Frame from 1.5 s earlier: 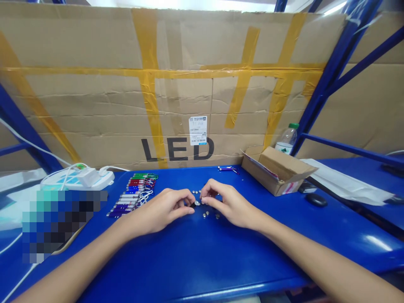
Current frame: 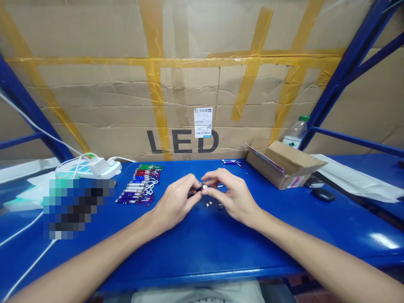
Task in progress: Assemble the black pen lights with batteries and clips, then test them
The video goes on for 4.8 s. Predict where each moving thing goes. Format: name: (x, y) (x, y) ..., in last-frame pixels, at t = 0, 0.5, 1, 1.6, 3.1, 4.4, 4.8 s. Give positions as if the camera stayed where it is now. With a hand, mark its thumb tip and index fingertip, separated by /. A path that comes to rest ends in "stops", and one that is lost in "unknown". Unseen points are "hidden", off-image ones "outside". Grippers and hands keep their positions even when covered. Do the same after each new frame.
left hand: (203, 190)/(200, 192) (199, 184)/(200, 184) (198, 184)/(198, 184) (203, 190)/(197, 187) (203, 194)/(202, 194) (201, 193)/(201, 185) (202, 194)/(200, 190)
right hand: (204, 188)/(203, 181) (210, 185)/(204, 182) (207, 191)/(207, 193) (205, 208)/(206, 208) (204, 189)/(210, 188) (210, 205)/(214, 207) (209, 184)/(212, 184)

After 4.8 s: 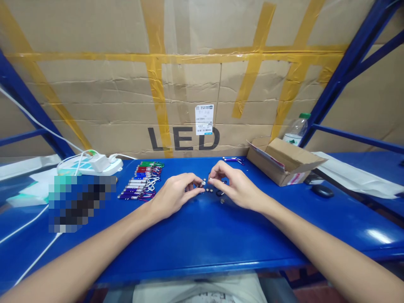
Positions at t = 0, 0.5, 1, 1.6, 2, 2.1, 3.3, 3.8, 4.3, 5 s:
right hand: (210, 180)/(213, 180) (207, 182)/(209, 182) (205, 181)/(210, 186) (203, 183)/(208, 188) (206, 182)/(204, 186) (207, 182)/(205, 186) (249, 142)/(245, 137) unknown

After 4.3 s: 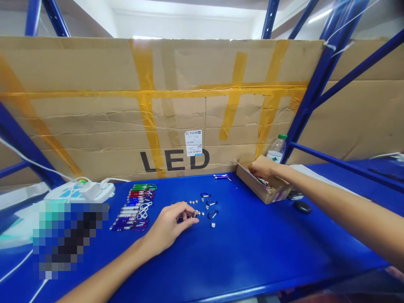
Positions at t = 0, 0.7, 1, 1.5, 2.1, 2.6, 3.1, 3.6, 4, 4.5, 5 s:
black pen light barrel: (189, 215) (190, 217) (190, 216) (189, 212) (189, 214) (190, 225) (190, 230) stops
silver carabiner clip with end cap: hidden (252, 167) (242, 165) (209, 202) (201, 212) (203, 209) (200, 212) (200, 212) (198, 210) stops
left hand: (198, 219)/(194, 217) (199, 220)/(195, 217) (198, 218)/(195, 214) (197, 215)/(195, 210) (198, 215)/(195, 211) (198, 226)/(198, 223) (199, 234)/(199, 227) (200, 219)/(200, 213) (197, 214)/(201, 211) (197, 215)/(201, 214) (196, 213)/(202, 206)
right hand: (248, 169)/(248, 167) (252, 165)/(255, 168) (242, 162)/(246, 165) (208, 197)/(209, 199) (202, 212)/(204, 210) (205, 207)/(209, 207) (203, 211)/(206, 211) (201, 215)/(201, 212) (202, 211)/(201, 211) (201, 213)/(202, 213) (200, 213)/(203, 216)

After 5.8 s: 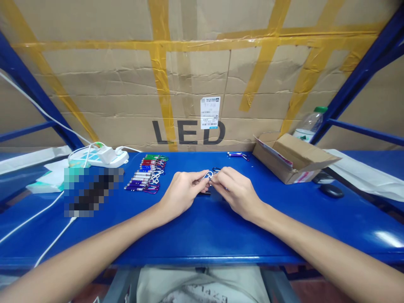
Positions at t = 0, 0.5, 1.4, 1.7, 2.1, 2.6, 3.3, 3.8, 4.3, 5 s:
black pen light barrel: (203, 193) (203, 193) (203, 193) (203, 193) (201, 193) (201, 192) (206, 180) (207, 178) (207, 179) (202, 179)
silver carabiner clip with end cap: (208, 175) (208, 172) (214, 176) (227, 153) (279, 138) (252, 141) (219, 175) (218, 175) (218, 176) (215, 180)
left hand: (211, 179)/(215, 176) (210, 177)/(214, 170) (213, 175)/(211, 177) (207, 171)/(205, 173) (207, 196)/(202, 187) (205, 195)/(202, 191) (209, 186)/(210, 182) (208, 182)/(211, 178) (209, 182)/(213, 181) (208, 183)/(209, 181)
right hand: (214, 182)/(214, 189) (215, 179)/(210, 179) (221, 169)/(216, 171) (232, 154)/(231, 161) (281, 137)/(283, 146) (253, 144)/(254, 148) (220, 175)/(222, 174) (222, 176)/(219, 176) (222, 178)/(219, 180) (218, 182)/(217, 183)

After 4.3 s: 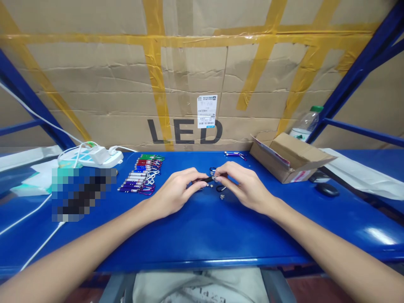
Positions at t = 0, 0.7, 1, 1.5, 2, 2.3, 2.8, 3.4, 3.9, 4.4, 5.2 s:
left hand: (206, 182)/(210, 182) (205, 184)/(206, 182) (204, 184)/(203, 183) (205, 184)/(206, 180) (206, 185)/(208, 180) (205, 187)/(206, 184) (206, 186)/(205, 184) (206, 184)/(206, 181) (205, 179)/(207, 175) (203, 177)/(207, 171) (206, 182)/(209, 177)
right hand: (219, 179)/(215, 180) (215, 182)/(214, 183) (211, 182)/(213, 185) (213, 179)/(216, 179) (218, 182)/(215, 187) (211, 183)/(217, 186) (210, 178)/(216, 185) (211, 174)/(221, 186) (217, 169)/(223, 179) (228, 163)/(223, 165) (290, 137)/(285, 135)

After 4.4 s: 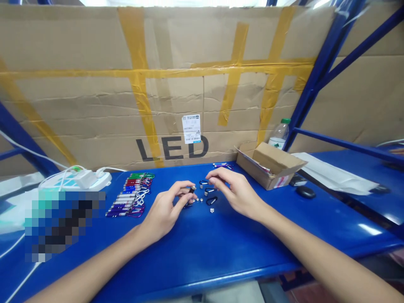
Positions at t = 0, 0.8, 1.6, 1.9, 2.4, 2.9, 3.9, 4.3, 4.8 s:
black pen light barrel: (187, 191) (190, 198) (193, 205) stops
small open cardboard box: (270, 167) (270, 167) (267, 165) (273, 166) (278, 167) (279, 164) (273, 173) stops
left hand: (191, 194)/(194, 187) (194, 198)/(197, 193) (196, 208)/(203, 201) stops
right hand: (211, 178)/(208, 181) (268, 147)/(264, 146) (274, 171)/(273, 174) (273, 172)/(269, 176) (269, 186)/(262, 183) (271, 189)/(261, 185) (259, 175)/(261, 176) (264, 175)/(259, 176) (263, 173)/(260, 176)

